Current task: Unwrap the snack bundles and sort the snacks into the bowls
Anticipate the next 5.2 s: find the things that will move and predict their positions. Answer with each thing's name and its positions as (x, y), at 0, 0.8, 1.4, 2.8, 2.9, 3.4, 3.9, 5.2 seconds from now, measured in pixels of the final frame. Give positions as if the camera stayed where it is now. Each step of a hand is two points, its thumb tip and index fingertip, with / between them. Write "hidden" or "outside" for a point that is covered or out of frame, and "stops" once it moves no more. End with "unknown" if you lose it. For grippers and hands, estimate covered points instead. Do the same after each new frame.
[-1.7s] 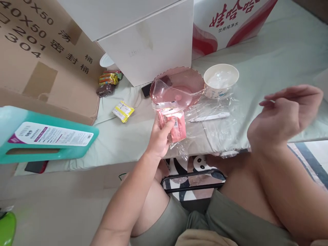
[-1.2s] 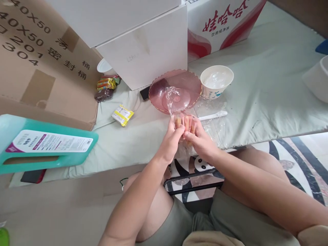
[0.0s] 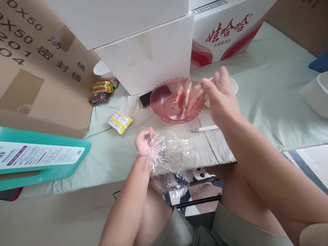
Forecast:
bundle of pink snack packets: (188, 100) (174, 101) stops
clear plastic wrap sheet: (168, 157) (180, 156) (189, 146) (188, 155) (187, 155) (187, 156) (180, 152) (179, 149)
black smartphone: (151, 97) (151, 97) (151, 97) (149, 99) (149, 99) (149, 98) (147, 99) (142, 102)
left hand: (150, 128)/(147, 139) (151, 132)/(148, 145) (156, 129)/(160, 130) (155, 108)/(149, 94) (155, 107)/(150, 93) (156, 106)/(152, 95) (145, 100)/(140, 89) (154, 131)/(150, 131)
right hand: (201, 83)/(207, 70) (218, 139)/(226, 134) (229, 118)/(238, 119) (206, 132)/(212, 135) (206, 131)/(211, 135) (205, 131)/(211, 134) (206, 131)/(211, 134) (204, 127)/(213, 121)

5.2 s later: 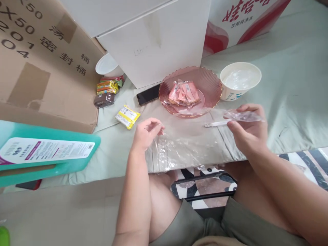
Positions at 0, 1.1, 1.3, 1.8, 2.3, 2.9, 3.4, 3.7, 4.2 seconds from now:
clear plastic wrap sheet: (192, 145) (198, 133) (195, 135) (187, 152) (210, 131) (201, 130) (206, 138) (203, 137) (195, 136)
left hand: (164, 125)/(160, 125) (162, 119)/(157, 113) (159, 125)/(156, 111) (173, 150)/(175, 130) (187, 129)/(200, 125) (190, 126)/(196, 129) (194, 131)/(195, 132) (183, 122)/(188, 131) (183, 126)/(178, 124)
right hand: (223, 121)/(231, 114) (233, 116)/(235, 113) (230, 120)/(234, 109) (201, 154)/(202, 146) (209, 128)/(210, 131) (202, 131)/(204, 132) (213, 128)/(215, 129) (218, 122)/(216, 124) (206, 129)/(209, 127)

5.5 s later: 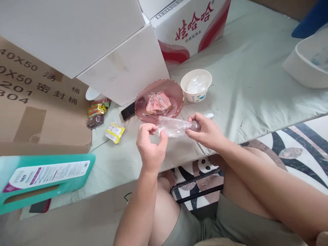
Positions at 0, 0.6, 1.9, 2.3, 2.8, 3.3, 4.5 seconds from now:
clear plastic wrap sheet: (175, 127) (196, 121) hidden hidden hidden hidden hidden
black smartphone: (129, 111) (129, 111) (129, 111) (136, 108) (136, 106) hidden (132, 107)
left hand: (164, 131)/(159, 129) (195, 123)/(193, 127) (134, 97)/(132, 94) (142, 113)/(138, 104) (144, 111)/(139, 104) unknown
right hand: (187, 133)/(189, 126) (196, 124)/(198, 112) (193, 118)/(193, 118) (180, 124)/(181, 122) (177, 123)/(179, 122) (177, 122)/(178, 122) (170, 134)/(170, 133)

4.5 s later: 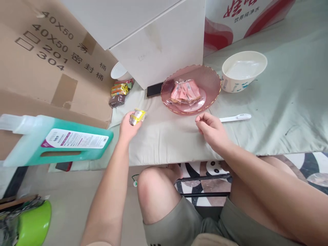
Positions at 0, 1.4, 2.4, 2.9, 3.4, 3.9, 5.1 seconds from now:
wrapped yellow snack bundle: (137, 117) (177, 130) (179, 132) (162, 130) (155, 132) (157, 131) (139, 125)
white utility knife: (231, 118) (231, 118) (231, 118) (219, 120) (192, 136) (168, 133) (165, 142)
left hand: (142, 122)/(135, 113) (181, 134)/(185, 128) (180, 131)/(181, 124) (164, 133)/(163, 127) (162, 129)/(162, 128) (162, 129)/(164, 128) (143, 123)/(140, 123)
right hand: (197, 124)/(197, 123) (182, 139)/(186, 137) (197, 126)/(192, 125) (209, 123)/(205, 122) (185, 137)/(189, 134) (169, 123)/(174, 131) (168, 143)/(177, 154)

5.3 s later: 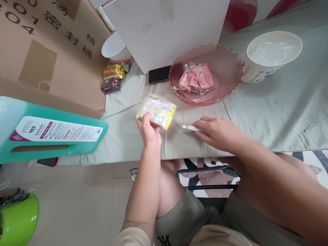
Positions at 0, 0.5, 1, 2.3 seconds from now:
wrapped yellow snack bundle: (157, 111) (182, 125) (182, 127) (185, 128)
white utility knife: (194, 128) (226, 118) stops
left hand: (150, 112)/(145, 113) (167, 122)/(161, 122) (151, 119)/(150, 122) (153, 108)/(156, 110)
right hand: (197, 132)/(196, 131) (204, 127)/(201, 117) (212, 127)/(209, 132) (209, 131)/(202, 134)

